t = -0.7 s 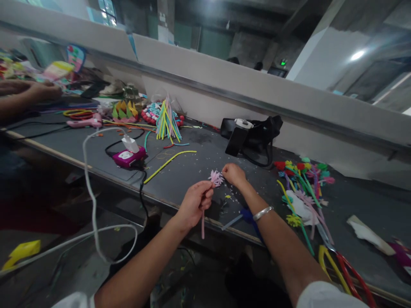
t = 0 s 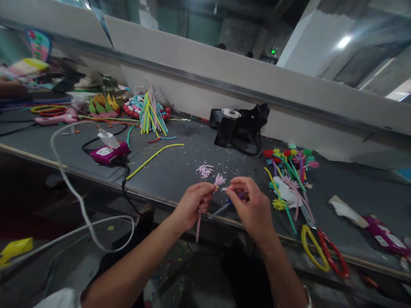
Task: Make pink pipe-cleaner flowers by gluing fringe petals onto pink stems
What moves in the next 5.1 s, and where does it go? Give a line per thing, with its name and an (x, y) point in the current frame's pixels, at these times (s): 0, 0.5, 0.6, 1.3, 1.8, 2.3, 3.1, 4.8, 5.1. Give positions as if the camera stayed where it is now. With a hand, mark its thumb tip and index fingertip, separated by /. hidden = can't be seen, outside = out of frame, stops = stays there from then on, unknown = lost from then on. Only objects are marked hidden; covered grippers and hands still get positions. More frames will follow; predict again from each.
blue hot glue gun: (240, 196) (240, 196) (240, 196) (240, 196) (240, 196) (240, 196) (240, 196) (243, 207) (240, 206)
left hand: (216, 186)/(217, 193) (221, 191)/(219, 196) (220, 191)/(219, 196) (220, 194)/(218, 197) (219, 191)/(219, 196) (218, 186)/(220, 194) (213, 186)/(213, 192) (215, 185)/(208, 190) (216, 186)/(209, 191)
right hand: (230, 189)/(232, 183) (229, 189)/(230, 186) (228, 189)/(230, 187) (228, 189)/(231, 190) (230, 189)/(234, 186) (233, 189)/(234, 188) (228, 192)/(228, 191) (238, 214)/(231, 211) (234, 214)/(229, 212)

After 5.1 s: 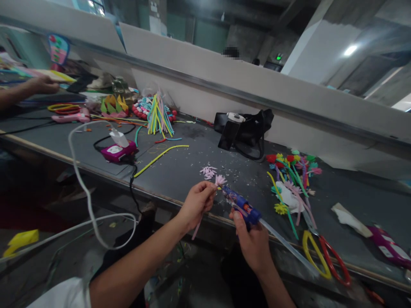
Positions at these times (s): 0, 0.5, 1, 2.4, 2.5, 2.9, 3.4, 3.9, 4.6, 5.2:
pink pipe-cleaner flower with stem: (217, 184) (217, 184) (217, 184) (201, 175) (199, 175) (201, 177) (210, 180) (225, 190) (227, 192) (228, 193)
small pink petal piece: hidden hidden hidden hidden hidden (213, 169) (234, 186) (231, 192) stops
left hand: (220, 186)/(213, 191) (220, 186)/(213, 192) (220, 186)/(213, 192) (203, 176)/(199, 181) (202, 176)/(198, 181) (204, 177)/(200, 182) (213, 180)/(207, 188) (227, 190)/(221, 197) (230, 193)/(225, 199) (230, 194)/(226, 200)
right hand: (237, 214)/(231, 212) (237, 215)/(232, 211) (236, 214)/(233, 209) (247, 215)/(251, 207) (248, 205)/(250, 201) (216, 164)/(216, 168) (238, 187)/(233, 185) (238, 195)/(238, 190) (239, 195)/(238, 192) (240, 196)/(239, 194)

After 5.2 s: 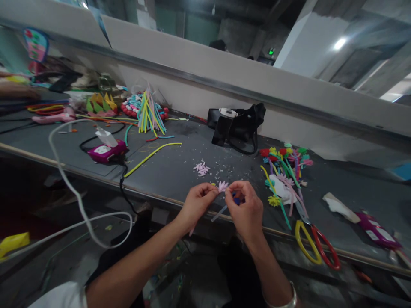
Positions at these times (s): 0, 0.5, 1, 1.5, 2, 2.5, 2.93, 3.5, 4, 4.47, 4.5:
pink pipe-cleaner flower with stem: (220, 189) (218, 186) (216, 184) (209, 180) (207, 179) (207, 180) stops
blue hot glue gun: (237, 199) (237, 199) (237, 199) (237, 201) (240, 202) (256, 203) (234, 207) stops
left hand: (221, 190)/(218, 196) (219, 187)/(216, 192) (217, 186)/(216, 192) (212, 182)/(210, 188) (209, 180)/(206, 185) (210, 180)/(206, 187) (210, 182)/(206, 188) stops
right hand: (232, 191)/(231, 190) (233, 189)/(234, 185) (231, 191)/(231, 190) (239, 196)/(244, 191) (239, 207)/(245, 201) (253, 209)/(242, 204) (226, 212)/(226, 211) (227, 212)/(226, 215) stops

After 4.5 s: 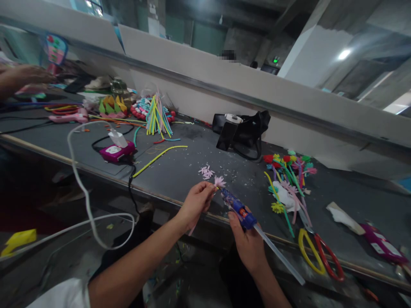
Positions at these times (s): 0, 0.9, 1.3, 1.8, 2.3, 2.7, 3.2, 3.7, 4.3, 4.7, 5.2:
pink pipe-cleaner flower with stem: (216, 185) (214, 183) (203, 177) (197, 174) (201, 178) (212, 181) (221, 187) (222, 189) (223, 191) (224, 191) (219, 184)
small pink petal piece: hidden hidden hidden hidden (213, 172) (234, 189) (226, 191) (228, 190) (229, 191) (230, 190) hidden
left hand: (218, 185)/(215, 192) (215, 184)/(212, 190) (206, 178)/(203, 182) (200, 176)/(198, 180) (203, 177)/(202, 182) (214, 181)/(210, 187) (223, 187)/(218, 194) (223, 189)/(219, 196) (224, 192)/(222, 199) (225, 191)/(221, 198) (221, 187)/(221, 193)
right hand: (232, 215)/(230, 218) (227, 217)/(231, 215) (243, 213)/(249, 210) (238, 187)/(236, 185) (217, 171)/(217, 174) (236, 191)/(235, 190) (234, 194)/(228, 191) (233, 194)/(230, 191) (234, 195)/(233, 192) (235, 194)/(235, 190) (239, 193)/(238, 192)

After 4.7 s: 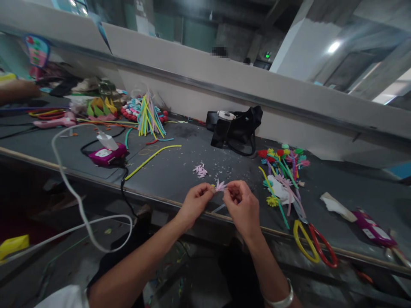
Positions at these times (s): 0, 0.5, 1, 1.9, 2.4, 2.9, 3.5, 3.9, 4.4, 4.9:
pink pipe-cleaner flower with stem: (218, 188) (212, 182) (210, 181) (195, 177) (201, 179) (202, 180) (206, 182) stops
blue hot glue gun: (235, 200) (235, 200) (235, 200) (239, 202) (245, 203) (239, 204) (230, 206) stops
left hand: (218, 189)/(214, 196) (214, 185)/(214, 191) (211, 183)/(212, 190) (197, 176)/(197, 183) (203, 179)/(203, 186) (203, 180)/(204, 188) (205, 182)/(206, 192) stops
right hand: (228, 191)/(228, 187) (232, 190)/(231, 188) (228, 192)/(227, 191) (243, 207)/(249, 197) (248, 212)/(252, 202) unknown

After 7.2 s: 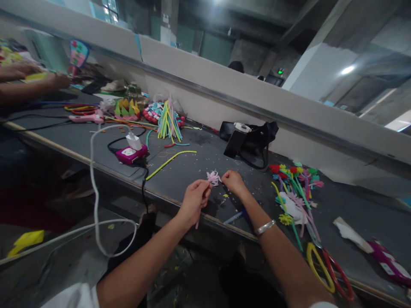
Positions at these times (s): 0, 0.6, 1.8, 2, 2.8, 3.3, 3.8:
pink pipe-cleaner flower with stem: (211, 182) (224, 189) (228, 193) (228, 193) (230, 192) (230, 194) (231, 195)
small pink petal piece: (220, 180) (234, 190) (233, 191) (233, 191) hidden hidden hidden
left hand: (212, 181)/(211, 188) (225, 189)/(222, 196) (229, 194)/(227, 201) (229, 194)/(227, 200) (232, 194)/(232, 201) stops
right hand: (224, 180)/(224, 183) (240, 191)/(238, 191) (236, 193)/(235, 193) (236, 193)/(235, 194) (246, 193)/(243, 192) (242, 195)/(240, 194) (241, 196)/(240, 196)

